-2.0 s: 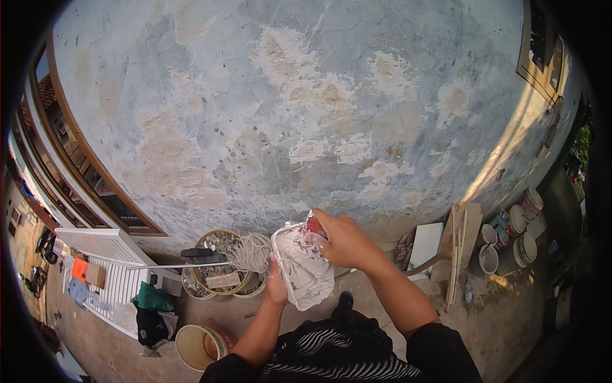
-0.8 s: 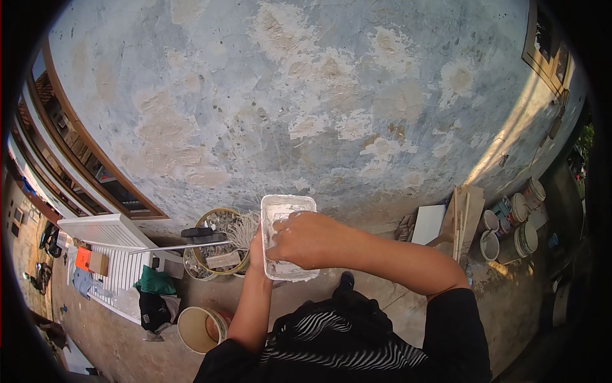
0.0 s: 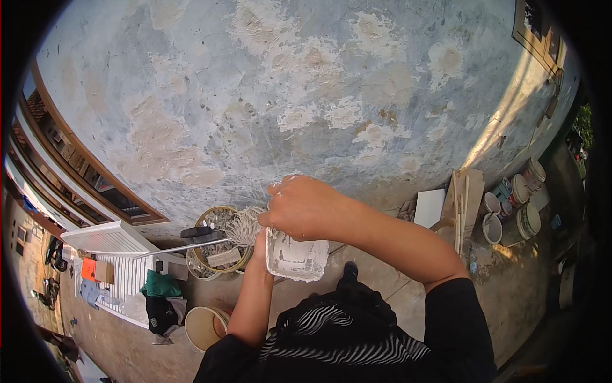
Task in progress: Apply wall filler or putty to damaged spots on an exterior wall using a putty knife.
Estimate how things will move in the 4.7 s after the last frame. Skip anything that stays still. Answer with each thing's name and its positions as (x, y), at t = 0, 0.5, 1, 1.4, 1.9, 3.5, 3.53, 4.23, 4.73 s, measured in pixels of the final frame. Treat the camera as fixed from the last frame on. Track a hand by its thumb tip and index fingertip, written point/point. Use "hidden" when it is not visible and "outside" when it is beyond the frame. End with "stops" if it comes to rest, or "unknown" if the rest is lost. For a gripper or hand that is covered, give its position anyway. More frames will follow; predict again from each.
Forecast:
white plastic filler tub: (297, 237) (298, 244) (302, 243) (302, 236) (297, 239) (299, 239) (299, 240) (310, 247) (319, 223)
red-handled putty knife: hidden hidden hidden hidden hidden hidden hidden (320, 255) (364, 231)
left hand: (269, 215)/(289, 208) (279, 219)/(302, 218) (282, 220)/(308, 219) (276, 212)/(302, 210) (275, 216)/(295, 212) (279, 216)/(300, 215) (279, 215)/(300, 216) (287, 224)/(310, 226) (290, 212)/(312, 201)
right hand: (284, 225)/(280, 222) (282, 241)/(284, 237) (299, 221)/(290, 220) (290, 247)/(279, 245) (293, 228)/(281, 225) (299, 257)/(285, 253) (301, 257)/(287, 253) (317, 256)/(317, 250) (363, 222)/(359, 221)

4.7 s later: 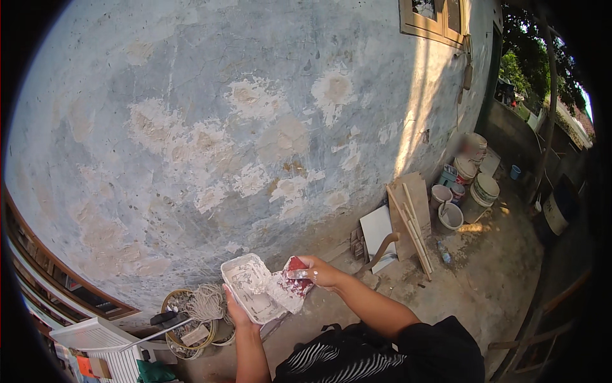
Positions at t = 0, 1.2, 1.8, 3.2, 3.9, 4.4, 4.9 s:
white plastic filler tub: (252, 288) (330, 229) (366, 207) (386, 197) (423, 200) (395, 195) (378, 185)
red-handled putty knife: (291, 284) (393, 220) (403, 213) (395, 238) (432, 228) (453, 177) (454, 164)
left hand: (223, 285)/(241, 270) (335, 263)/(307, 235) (371, 230)/(339, 202) (377, 200)/(371, 182) (423, 208)/(408, 190) (379, 194)/(384, 183) (363, 183)/(371, 173)
right hand: (287, 278)/(285, 277) (395, 211)/(392, 206) (406, 212)/(402, 204) (396, 228)/(394, 231) (431, 220)/(425, 220) (458, 173)/(454, 171) (462, 167)/(459, 164)

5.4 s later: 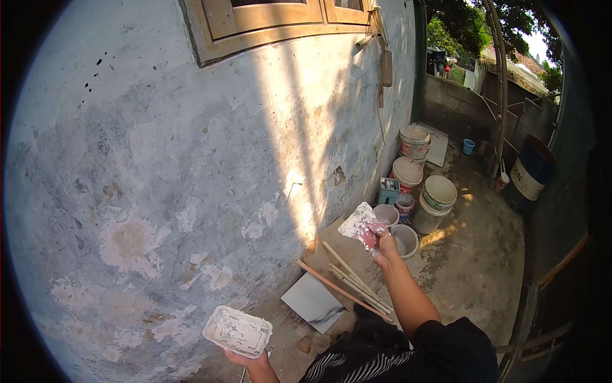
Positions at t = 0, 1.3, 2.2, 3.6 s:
white plastic filler tub: (237, 331) (285, 292) (282, 276) outside
red-handled putty knife: (363, 226) (334, 188) (330, 191) (305, 273)
left hand: (220, 341)/(223, 323) (272, 300)/(270, 286) (268, 283)/(269, 268) outside
right hand: (373, 226)/(370, 222) (339, 185)/(336, 183) (333, 191)/(330, 190) (310, 267)/(306, 265)

